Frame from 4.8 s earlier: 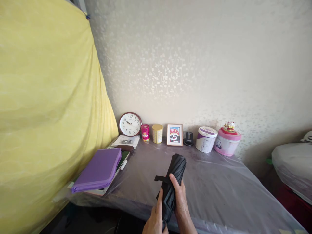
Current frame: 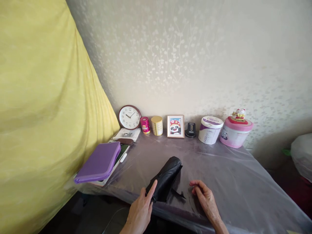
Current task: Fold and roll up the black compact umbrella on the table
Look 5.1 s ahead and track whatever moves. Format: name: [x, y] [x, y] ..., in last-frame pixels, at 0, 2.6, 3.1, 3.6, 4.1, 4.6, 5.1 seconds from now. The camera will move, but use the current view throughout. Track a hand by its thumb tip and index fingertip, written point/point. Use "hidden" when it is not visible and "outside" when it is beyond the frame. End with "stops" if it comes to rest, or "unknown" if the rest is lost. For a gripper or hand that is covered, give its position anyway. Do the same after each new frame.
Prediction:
black compact umbrella: [165, 179] hidden [169, 175] [176, 182] [172, 179] [170, 180] [173, 182]

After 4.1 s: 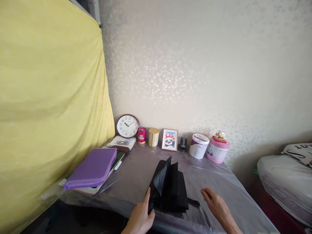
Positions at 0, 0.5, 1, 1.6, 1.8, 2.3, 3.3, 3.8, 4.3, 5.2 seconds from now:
left hand: [150, 210]/[148, 189] [151, 214]/[149, 191] [151, 226]/[152, 196] [159, 214]/[160, 196] [160, 214]/[161, 192] [157, 217]/[161, 194] [152, 216]/[161, 192] [152, 217]/[158, 192] [154, 212]/[157, 196] [159, 214]/[161, 192]
right hand: [202, 192]/[201, 195] [177, 181]/[168, 172] [163, 171]/[158, 171] [157, 174]/[155, 174] [157, 174]/[155, 176] [156, 176]/[155, 177] [187, 184]/[188, 183] [171, 179]/[170, 177] unknown

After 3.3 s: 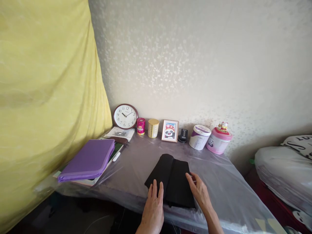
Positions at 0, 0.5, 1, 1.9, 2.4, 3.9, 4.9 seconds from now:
black compact umbrella: [170, 181] [168, 180] [168, 179] [167, 177] [167, 181] [166, 180] [165, 177]
left hand: [153, 206]/[161, 183] [153, 207]/[158, 183] [155, 202]/[157, 186] [160, 203]/[161, 182] [158, 206]/[161, 181] [155, 207]/[158, 180] [158, 193]/[160, 189]
right hand: [188, 175]/[189, 174] [172, 170]/[171, 168] unknown

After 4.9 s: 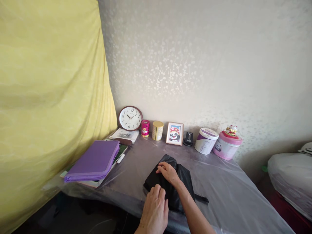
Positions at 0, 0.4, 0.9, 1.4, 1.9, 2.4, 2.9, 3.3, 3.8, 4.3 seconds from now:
left hand: [163, 199]/[166, 196] [163, 192]/[166, 191] [165, 197]/[166, 183] [167, 202]/[165, 182] [165, 200]/[164, 181] [165, 211]/[164, 181] [157, 212]/[164, 182] [160, 212]/[162, 183] [161, 210]/[160, 186] [167, 197]/[170, 192]
right hand: [159, 167]/[158, 165] [160, 171]/[156, 170] [162, 176]/[157, 177] [164, 163]/[161, 163] [181, 161]/[179, 160] [191, 180]/[189, 182] [185, 172]/[182, 170] [170, 162]/[169, 160] [162, 165]/[164, 161] [160, 167]/[161, 161]

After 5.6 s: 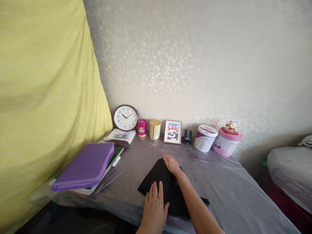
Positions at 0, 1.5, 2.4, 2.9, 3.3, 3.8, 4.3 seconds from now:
left hand: [163, 201]/[161, 183] [158, 210]/[157, 182] [158, 210]/[156, 189] [162, 204]/[164, 192] [159, 205]/[164, 186] [156, 208]/[164, 185] [154, 202]/[162, 185]
right hand: [164, 158]/[161, 158] [186, 170]/[181, 171] [161, 160]/[161, 159] [160, 163]/[160, 158] [160, 172]/[155, 171] [164, 159]/[160, 157] [162, 169]/[157, 168]

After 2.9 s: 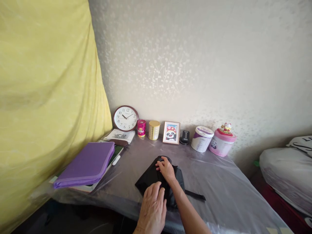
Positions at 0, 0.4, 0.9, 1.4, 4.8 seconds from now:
black compact umbrella: [161, 181] [161, 180] [162, 181] [162, 180] [174, 182]
left hand: [161, 200]/[163, 188] [158, 202]/[163, 183] [155, 205]/[163, 183] [153, 199]/[161, 183] [159, 202]/[157, 179]
right hand: [159, 162]/[159, 157] [160, 170]/[155, 169] [163, 158]/[159, 156] [162, 167]/[157, 166] unknown

